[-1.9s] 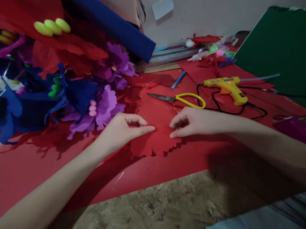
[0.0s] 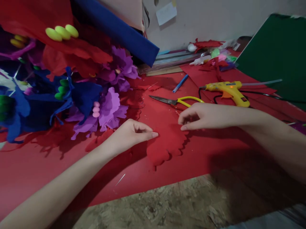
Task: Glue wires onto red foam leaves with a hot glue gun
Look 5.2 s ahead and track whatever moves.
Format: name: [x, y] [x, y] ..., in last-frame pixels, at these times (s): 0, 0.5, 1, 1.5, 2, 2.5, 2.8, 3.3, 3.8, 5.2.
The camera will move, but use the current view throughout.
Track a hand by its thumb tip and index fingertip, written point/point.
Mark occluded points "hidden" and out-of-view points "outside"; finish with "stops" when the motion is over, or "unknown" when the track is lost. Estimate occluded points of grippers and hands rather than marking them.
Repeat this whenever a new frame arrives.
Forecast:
red foam leaf: [165, 141] [163, 146] [165, 135] [164, 145] stops
left hand: [158, 135]/[154, 143] [157, 124]/[156, 137] [152, 129]/[155, 121] [151, 131]/[158, 130] [163, 147]/[165, 141] [164, 148]/[166, 140] [160, 144]/[164, 142] [161, 142]/[167, 145] unknown
right hand: [180, 131]/[185, 132] [170, 139]/[177, 140] [167, 138]/[175, 132] [173, 126]/[176, 128] [180, 63]/[182, 58] [174, 61]/[175, 55] [168, 62]/[170, 58] [168, 61]/[170, 56] [169, 53]/[170, 47] [202, 112]/[192, 118]

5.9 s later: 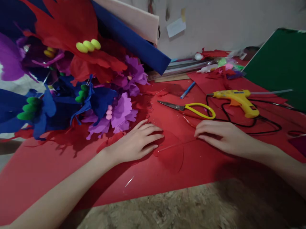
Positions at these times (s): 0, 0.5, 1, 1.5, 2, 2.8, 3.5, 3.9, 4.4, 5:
thin metal wire: [172, 146] [172, 146] [172, 146] [172, 146] [172, 145] [172, 146] [169, 146] [164, 147] [156, 138] [144, 122]
scissors with yellow and red handles: [183, 108] [183, 108] [183, 108] [183, 108] [183, 108] [183, 108] [183, 108] [183, 108] [183, 108] [189, 107]
left hand: [158, 145]/[164, 139] [158, 149]/[165, 140] [157, 150]/[165, 140] [158, 151]/[166, 140] [159, 154]/[166, 140] [158, 153]/[166, 140] [170, 147]/[175, 150] [168, 149]/[168, 152] [162, 138]/[160, 140] [150, 116]/[144, 122]
right hand: [201, 134]/[196, 139] [196, 137]/[192, 141] [195, 138]/[191, 142] [195, 138]/[190, 143] [193, 138]/[189, 142] [188, 140]/[187, 143] [179, 142]/[177, 145] [175, 145]/[171, 147] [203, 118]/[196, 111] [190, 114]/[190, 111]

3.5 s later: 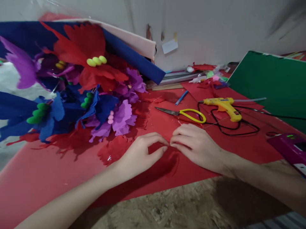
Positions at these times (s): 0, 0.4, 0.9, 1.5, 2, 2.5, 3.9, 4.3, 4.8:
red foam leaf: [167, 160] [167, 160] [167, 160] [167, 160] [167, 160] [167, 160] [167, 160] [167, 160] [162, 151]
thin metal wire: [165, 146] [161, 147] [154, 139] [143, 124] [158, 114] [161, 132] [162, 128] [153, 137] [155, 154]
scissors with yellow and red handles: [177, 114] [177, 114] [178, 114] [184, 112] [182, 119] [180, 129] [179, 119] [186, 122] [187, 120]
left hand: [166, 147]/[170, 150] [164, 148]/[164, 151] [159, 139]/[157, 141] [149, 119]/[144, 124] [161, 109]/[157, 114] [171, 122]/[167, 127] [164, 123]/[164, 126] [159, 123]/[156, 127] [166, 139]/[162, 144]
right hand: [173, 142]/[172, 146] [170, 144]/[167, 147] [194, 122]/[189, 116] [183, 119]/[183, 116] unknown

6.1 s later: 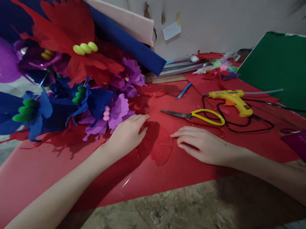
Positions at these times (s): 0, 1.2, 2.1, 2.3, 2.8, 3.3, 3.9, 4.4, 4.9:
red foam leaf: [160, 144] [160, 153] [164, 156] [167, 155] [172, 150] [167, 139] [169, 139] stops
thin metal wire: [160, 142] [160, 142] [170, 132] [171, 134] [173, 138] [178, 139] [178, 139] [178, 144] [178, 143]
left hand: [144, 128]/[149, 119] [154, 137]/[157, 132] [158, 138]/[162, 140] [160, 141]/[163, 143] [167, 152]/[168, 155] [163, 145]/[167, 144] [161, 145]/[164, 144] stops
right hand: [180, 144]/[178, 149] [180, 154]/[173, 154] [182, 140]/[177, 140] [182, 139]/[177, 141] [182, 141]/[177, 142] [191, 134]/[192, 138] [182, 144]/[179, 135] [182, 159]/[174, 130] [181, 157]/[173, 130]

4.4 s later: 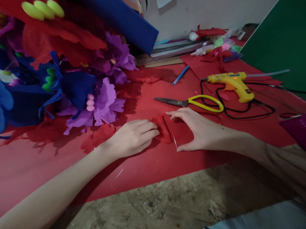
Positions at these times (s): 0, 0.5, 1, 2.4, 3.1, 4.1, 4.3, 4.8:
red foam leaf: [164, 130] [164, 130] [163, 131] [166, 136] [166, 139] [167, 137] stops
thin metal wire: [173, 134] [172, 133] [171, 133] [167, 140] [167, 140] stops
left hand: [153, 135]/[158, 135] [154, 135]/[158, 135] [154, 136]/[158, 135] [159, 140]/[161, 141] [169, 161]/[168, 123] [170, 159]/[168, 127] stops
right hand: [176, 149]/[168, 119] [176, 147]/[168, 119] [176, 148]/[163, 118] [181, 136]/[171, 133] [183, 140]/[170, 138] [219, 91]/[217, 74] [240, 86]/[250, 74] [237, 91]/[236, 91]

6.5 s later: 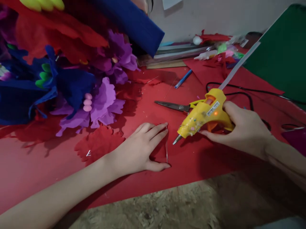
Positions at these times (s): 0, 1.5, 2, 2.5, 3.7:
yellow hot glue gun: [209, 112] [201, 120] [204, 112] [207, 107] [199, 126]
left hand: [169, 169]/[168, 132] [171, 169]/[168, 126] [170, 166]/[162, 143] stops
right hand: [200, 130]/[216, 119] [203, 129]/[219, 128] [200, 123]/[215, 118] [203, 118]/[216, 112] [195, 145]/[211, 128]

